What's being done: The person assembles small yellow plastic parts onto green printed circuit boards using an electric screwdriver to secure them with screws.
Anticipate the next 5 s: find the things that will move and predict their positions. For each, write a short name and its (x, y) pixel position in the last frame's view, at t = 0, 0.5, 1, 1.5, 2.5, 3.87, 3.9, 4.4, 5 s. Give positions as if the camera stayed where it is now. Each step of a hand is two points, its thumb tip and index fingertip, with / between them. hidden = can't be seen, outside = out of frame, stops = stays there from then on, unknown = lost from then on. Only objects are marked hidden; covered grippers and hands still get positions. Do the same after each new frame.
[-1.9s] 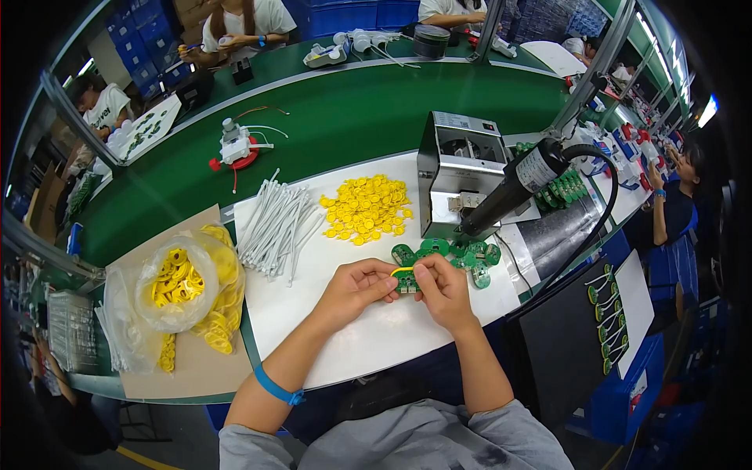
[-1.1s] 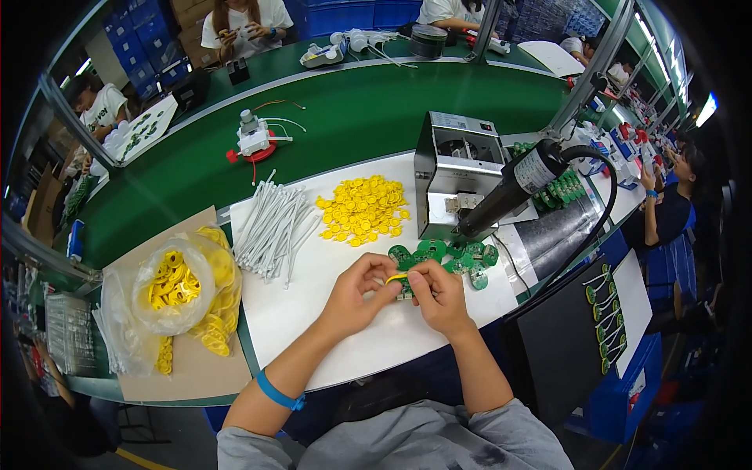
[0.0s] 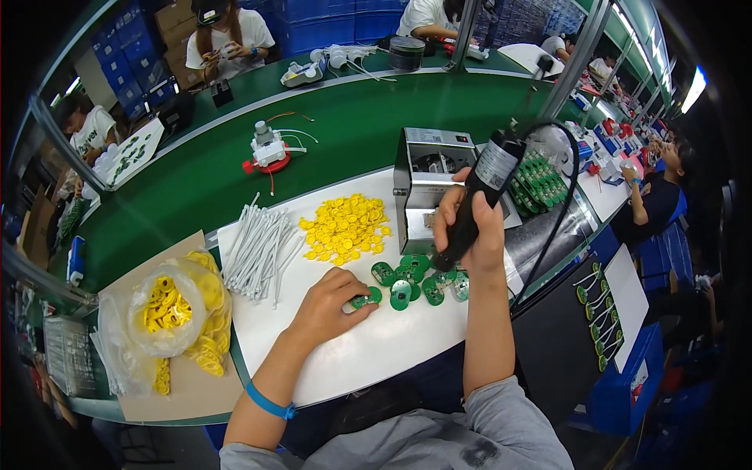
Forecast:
green circuit board with yellow cover: (361, 301) (363, 299) (364, 294) (357, 295) (352, 304) (341, 302) (340, 303) (334, 306) (310, 285)
black electric screwdriver: (482, 194) (494, 170) (446, 228) (416, 237) (421, 230) (374, 257) (372, 258) (340, 256) (446, 233)
left hand: (372, 307)/(368, 296) (374, 306)/(370, 294) (375, 302)/(371, 290) (369, 303)/(364, 293) (364, 311)/(359, 299) (354, 309)/(350, 280) (353, 310)/(349, 281) (349, 315)/(341, 255) (317, 297)/(310, 277)
right hand: (475, 195)/(459, 178) (466, 162)/(475, 149) (414, 232)/(423, 193) (379, 246)/(393, 212) (393, 250)/(394, 201) (328, 267)/(348, 230) (328, 268)/(348, 230) (304, 282)/(311, 262) (416, 256)/(474, 230)

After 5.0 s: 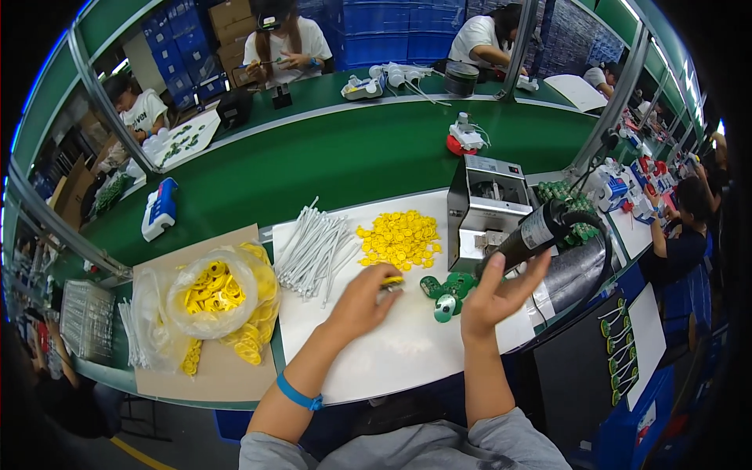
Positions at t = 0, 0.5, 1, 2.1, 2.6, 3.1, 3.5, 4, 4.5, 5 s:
green circuit board with yellow cover: (391, 282) (365, 280) (337, 277) (386, 278) (392, 279) (389, 279) (380, 300) (354, 286) (596, 333) (603, 349)
black electric screwdriver: (524, 241) (510, 233) stops
white cable: hidden hidden hidden hidden hidden hidden hidden (347, 231) (624, 338) (626, 337)
left hand: (396, 293)/(393, 275) (331, 264)/(325, 261) (359, 275)/(354, 276) (398, 292)/(406, 258) (409, 288)/(411, 253) (407, 284)/(411, 251) (392, 285)/(413, 272) (340, 284)/(339, 271) (382, 354)/(400, 344) (346, 343)/(352, 334)
right hand: (498, 258)/(542, 241) (478, 264)/(478, 252) (424, 280)/(419, 271) (412, 287)/(411, 282) (416, 282)/(417, 285) (416, 286)/(417, 283) (403, 309)/(413, 305) (359, 301)/(364, 277) (615, 354)/(620, 349) (627, 357)/(630, 361)

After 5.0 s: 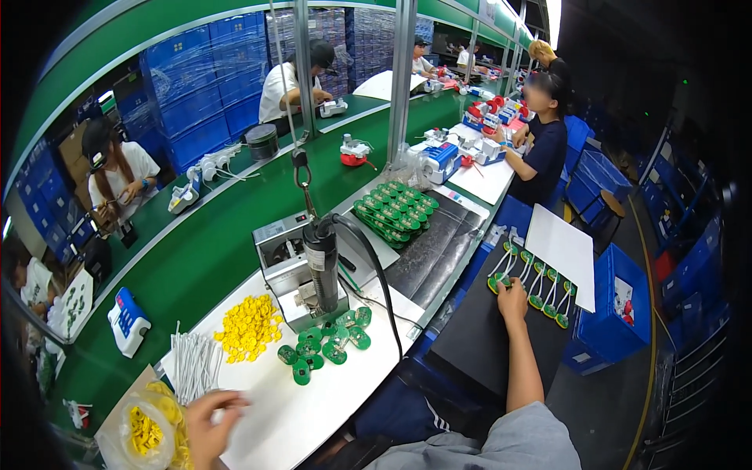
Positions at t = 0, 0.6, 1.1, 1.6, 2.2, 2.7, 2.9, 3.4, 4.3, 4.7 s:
round yellow plastic cover: hidden hidden hidden (131, 425) (241, 391) (241, 388) (228, 382) (201, 391) (211, 389) (210, 389)
left hand: (230, 407)/(231, 400) (141, 431)/(134, 428) (121, 430)/(117, 429) (136, 436)/(127, 429) (229, 390)/(233, 376) (247, 399)/(235, 374) (235, 393)/(221, 366) (215, 399)/(189, 369) stops
right hand: (499, 282)/(508, 282) (273, 395)/(273, 390) (251, 369)/(249, 358) (261, 359)/(253, 355) (257, 356)/(256, 347) (244, 356)/(244, 351) (230, 348)/(228, 345) (207, 379)/(205, 373) (215, 386)/(213, 382) (217, 385)/(216, 382)

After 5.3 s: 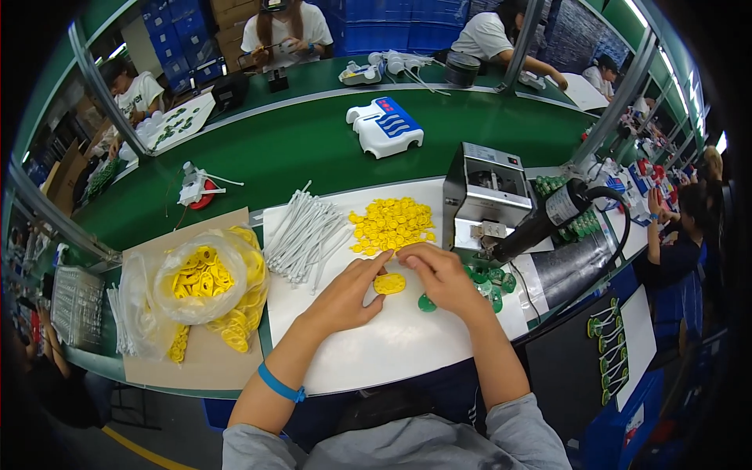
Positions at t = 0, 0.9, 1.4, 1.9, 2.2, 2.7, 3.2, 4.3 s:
round yellow plastic cover: (389, 283) (412, 291) (430, 303) (446, 312) (459, 293) (437, 289) (435, 293) (480, 310)
small yellow plastic button: (391, 283) (414, 292) hidden hidden hidden hidden hidden hidden
round green circuit board: (428, 302) (448, 302) (437, 302) (449, 313) (457, 298) (435, 296) (433, 302) (478, 320)
left hand: (380, 300)/(388, 250) (417, 310)/(412, 255) (433, 318)/(438, 261) (453, 331)/(458, 276) (448, 316)/(445, 276) (426, 299)/(429, 294) (425, 297)/(427, 296) (470, 311)/(469, 307)
right hand: (410, 263)/(408, 259) (458, 295)/(453, 290) (446, 296)/(445, 299) (460, 306)/(462, 304) (465, 297)/(465, 292) (444, 293)/(446, 289) (442, 295)/(444, 294) (491, 311)/(492, 310)

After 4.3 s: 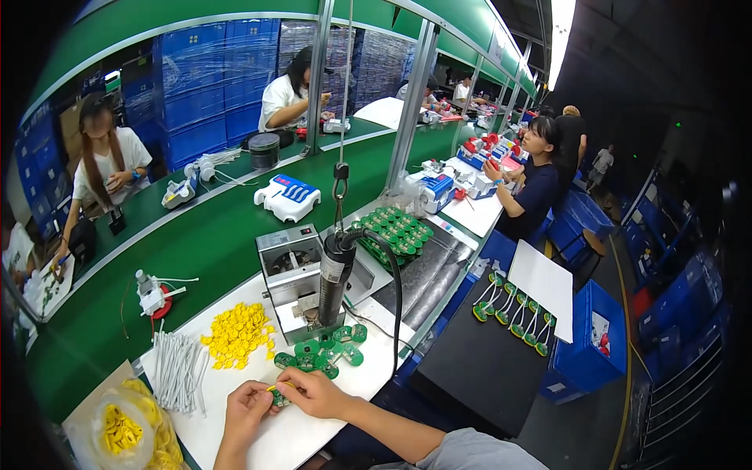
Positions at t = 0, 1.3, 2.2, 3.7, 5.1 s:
black electric screwdriver: (335, 278) (335, 278) (335, 278) (329, 279) (316, 263)
round yellow plastic cover: (276, 390) (238, 401) (233, 394) hidden hidden
round green circuit board: (278, 398) (242, 410) (238, 397) (238, 387) (235, 384)
left hand: (269, 394)/(271, 390) (231, 407)/(236, 403) (226, 401)/(233, 391) (247, 390)/(240, 380) (244, 386)/(238, 378)
right hand: (280, 389)/(284, 386) (242, 401)/(245, 398) (239, 386)/(243, 391) (275, 303)/(277, 281) (250, 288)/(259, 263)

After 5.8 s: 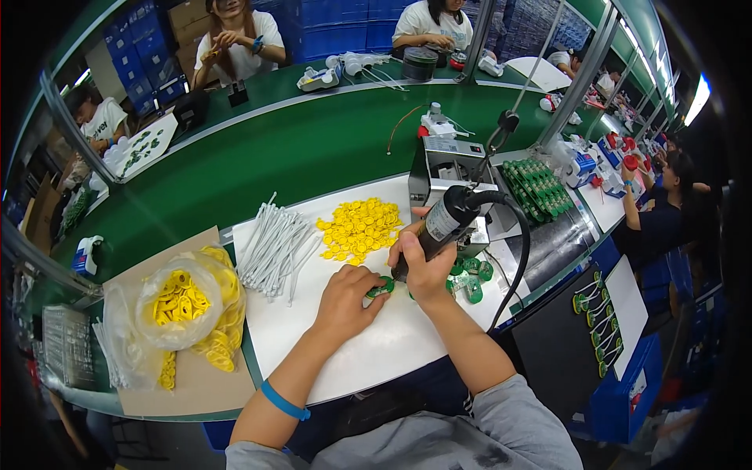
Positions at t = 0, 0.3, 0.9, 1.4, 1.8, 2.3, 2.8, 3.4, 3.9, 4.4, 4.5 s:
black electric screwdriver: (437, 229) (443, 235) (431, 232) (437, 232) (440, 235) (419, 231) (502, 208) (514, 196) (412, 236) (405, 238) (393, 237)
round green circuit board: (376, 290) (376, 292) (377, 293) (379, 291) (377, 293) (379, 294) (391, 295) (390, 292) (372, 291) (364, 292) (362, 293)
left hand: (383, 297)/(380, 286) (383, 298)/(379, 287) (385, 299)/(383, 289) (386, 299)/(381, 288) (385, 300)/(380, 289) (386, 301)/(383, 290) (401, 302)/(398, 291) (401, 301)/(397, 270) (384, 302)/(375, 257) (376, 301)/(365, 262) (372, 303)/(361, 268)
right hand: (404, 235)/(414, 212) (408, 238)/(416, 217) (397, 243)/(407, 222) (404, 240)/(415, 212) (405, 242)/(416, 219) (383, 252)/(392, 235) (475, 224)/(474, 203) (484, 198)/(488, 177) (375, 246)/(389, 215) (362, 248)/(376, 220) (352, 252)/(365, 229)

